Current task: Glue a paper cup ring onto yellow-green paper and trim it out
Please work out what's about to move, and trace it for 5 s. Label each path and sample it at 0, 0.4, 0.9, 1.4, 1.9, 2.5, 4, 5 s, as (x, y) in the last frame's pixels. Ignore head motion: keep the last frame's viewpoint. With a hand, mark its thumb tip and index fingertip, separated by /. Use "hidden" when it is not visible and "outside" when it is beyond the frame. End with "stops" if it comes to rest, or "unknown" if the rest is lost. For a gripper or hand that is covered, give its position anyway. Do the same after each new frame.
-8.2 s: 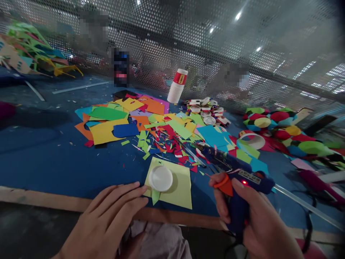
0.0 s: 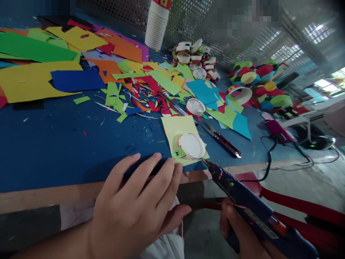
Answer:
blue hot glue gun: hidden (254, 205) (254, 201) (256, 191) (260, 186) (266, 186) (310, 186) (312, 108)
left hand: (189, 196)/(182, 166) (187, 195)/(180, 165) (184, 195)/(182, 166) (178, 192)/(184, 164) (160, 189)/(181, 165) (159, 190)/(179, 166) (174, 186)/(183, 167) (177, 189)/(183, 168)

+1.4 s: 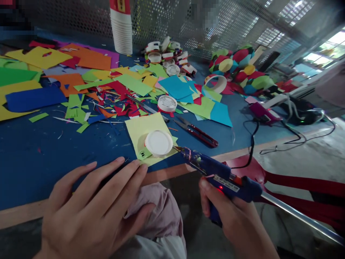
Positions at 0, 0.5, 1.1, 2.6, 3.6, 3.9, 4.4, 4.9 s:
blue hot glue gun: (224, 178) (221, 173) (224, 173) (250, 162) (271, 87) (243, 95) (223, 92) (212, 97)
left hand: (146, 193)/(148, 163) (135, 193)/(146, 165) (135, 193)/(144, 167) (139, 188)/(148, 167) (142, 191)/(148, 168) (141, 188)/(147, 168) (146, 192)/(152, 169) (145, 193)/(151, 170)
right hand: (200, 177)/(208, 211) (197, 175)/(209, 202) (198, 175)/(201, 191) (240, 164)/(215, 178) (245, 87)/(245, 100) (228, 95)/(232, 93) (216, 95)/(220, 92) (213, 94)/(217, 93)

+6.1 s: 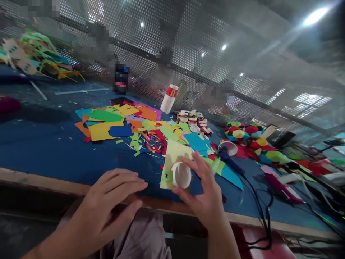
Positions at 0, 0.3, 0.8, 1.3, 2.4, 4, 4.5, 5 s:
yellow-green paper sheet: (176, 163) (177, 164) (172, 169) (173, 168) (165, 166) (166, 164) (165, 165) (173, 163)
white paper cup ring with green face: (182, 176) (179, 182) (170, 189) (169, 191) (163, 188) (163, 189) (163, 190) (180, 174)
left hand: (133, 195)/(146, 187) (156, 201)/(153, 162) (155, 188)/(150, 166) (152, 217)/(161, 183) (134, 190)/(144, 178) unknown
right hand: (173, 184)/(196, 151) (168, 191)/(213, 173) (163, 190)/(204, 209) (164, 206)/(179, 217) (155, 191)/(201, 195) (146, 199)/(196, 189) (147, 199)/(202, 184) (174, 183)/(201, 151)

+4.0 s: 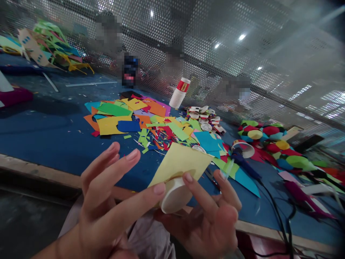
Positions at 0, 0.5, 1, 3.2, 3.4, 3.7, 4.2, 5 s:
yellow-green paper sheet: (180, 167) (179, 168) (187, 166) (185, 202) (182, 203) (184, 205) (180, 193) (168, 172)
white paper cup ring with green face: (176, 196) (176, 197) (195, 178) hidden (169, 214) (172, 215) (170, 208) (160, 195)
right hand: (156, 202)/(224, 206) (157, 203)/(231, 199) (189, 189)/(221, 155) (187, 192)/(193, 186) (212, 224)/(226, 236) unknown

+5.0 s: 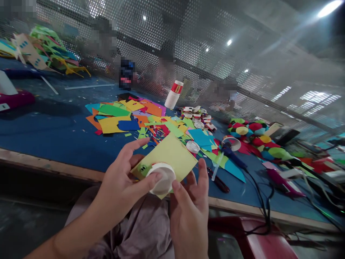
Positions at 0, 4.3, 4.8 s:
yellow-green paper sheet: (167, 160) (151, 217) (151, 217)
white paper cup ring with green face: (161, 178) (139, 214) (139, 214)

